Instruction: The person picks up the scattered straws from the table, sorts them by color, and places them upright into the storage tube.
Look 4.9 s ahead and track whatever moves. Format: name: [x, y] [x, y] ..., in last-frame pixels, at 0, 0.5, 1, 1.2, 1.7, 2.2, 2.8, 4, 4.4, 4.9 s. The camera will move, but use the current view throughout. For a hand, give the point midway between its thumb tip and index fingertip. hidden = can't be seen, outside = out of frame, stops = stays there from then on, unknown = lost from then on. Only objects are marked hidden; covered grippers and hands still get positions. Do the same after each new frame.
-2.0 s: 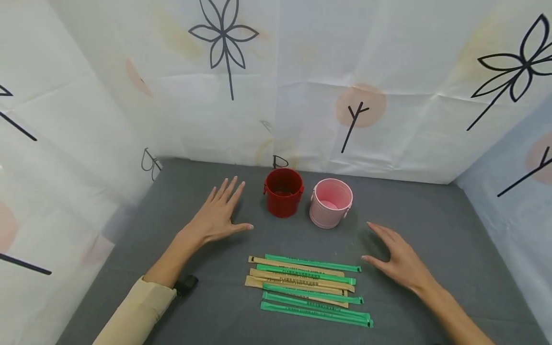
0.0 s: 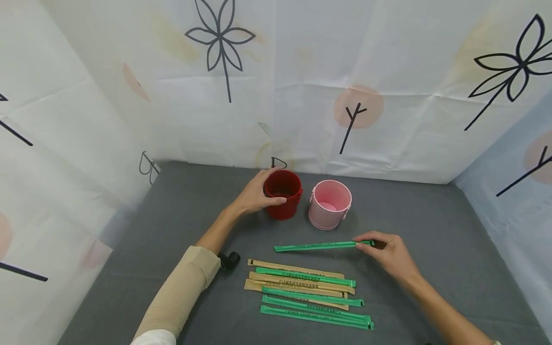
green wrapped straw: [324, 246] [332, 220] [332, 190] [327, 187] [310, 183] [304, 184] stops
right hand: [355, 244] [368, 218] [368, 189] [358, 183] [335, 176] [319, 176] [329, 186] [352, 252] [352, 270] [345, 284]

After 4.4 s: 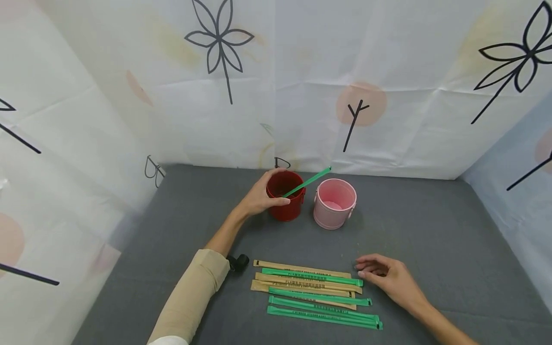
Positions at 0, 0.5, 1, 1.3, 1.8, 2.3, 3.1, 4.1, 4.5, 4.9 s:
green wrapped straw: [312, 277] [312, 277] [310, 274] [309, 275] [314, 266] [320, 247] [325, 217] [321, 190] [314, 185] [308, 183]
right hand: [357, 270] [351, 284] [346, 283] [344, 284] [350, 275] [355, 252] [367, 218] [350, 188] [339, 180] [329, 174]

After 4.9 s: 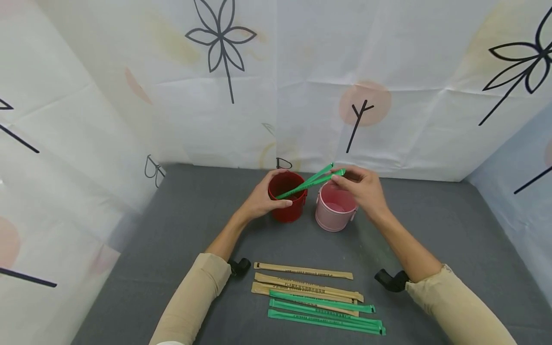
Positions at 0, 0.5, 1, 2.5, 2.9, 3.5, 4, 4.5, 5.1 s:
green wrapped straw: [322, 301] [322, 301] [322, 301] [322, 301] [322, 301] [323, 302] [323, 300] [322, 299] [321, 285]
right hand: [332, 176] [323, 176] [324, 178] [359, 259] [362, 284] [356, 308] [353, 308] [354, 305] [353, 289]

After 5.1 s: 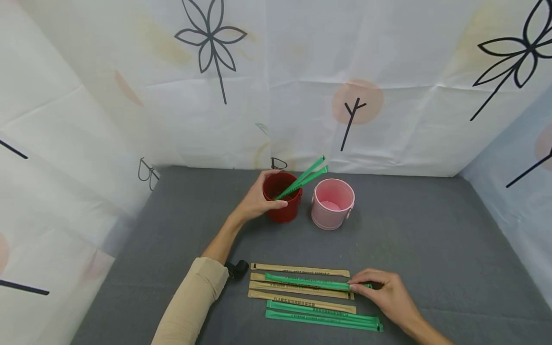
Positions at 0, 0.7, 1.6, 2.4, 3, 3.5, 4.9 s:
green wrapped straw: [317, 284] [317, 247] [324, 202] [314, 189] [307, 187] [302, 188] [303, 190]
right hand: [349, 287] [352, 248] [359, 200] [341, 186] [324, 180] [315, 181] [343, 215]

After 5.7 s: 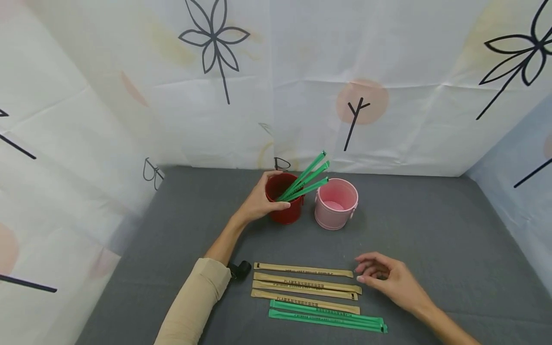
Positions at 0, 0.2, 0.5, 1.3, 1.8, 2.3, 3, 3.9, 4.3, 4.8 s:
green wrapped straw: [326, 312] [326, 312] [326, 312] [325, 311] [320, 294] [319, 290] [326, 250] [327, 193] [323, 192] [310, 187]
green wrapped straw: [328, 321] [328, 321] [328, 321] [323, 317] [315, 298] stops
tan paper-wrapped straw: [305, 302] [305, 302] [305, 302] [303, 302] [296, 286] stops
right hand: [356, 271] [358, 289] [360, 308] [354, 320] [342, 303] [343, 294] [352, 252] [351, 192] [343, 188] [325, 183]

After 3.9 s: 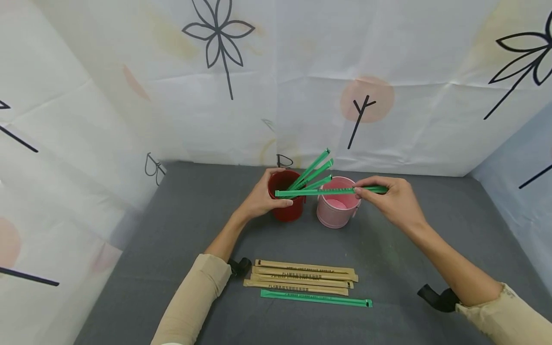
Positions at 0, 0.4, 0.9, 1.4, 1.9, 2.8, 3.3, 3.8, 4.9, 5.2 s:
green wrapped straw: [331, 192] [327, 191] [314, 185] stops
green wrapped straw: [317, 298] [317, 298] [317, 298] [317, 298] [317, 298] [317, 298] [317, 298] [317, 298] [319, 292] [321, 266]
right hand: [356, 191] [347, 186] [329, 181] [318, 179] [322, 181] [342, 243] [348, 277] [348, 305] [352, 282] [352, 266]

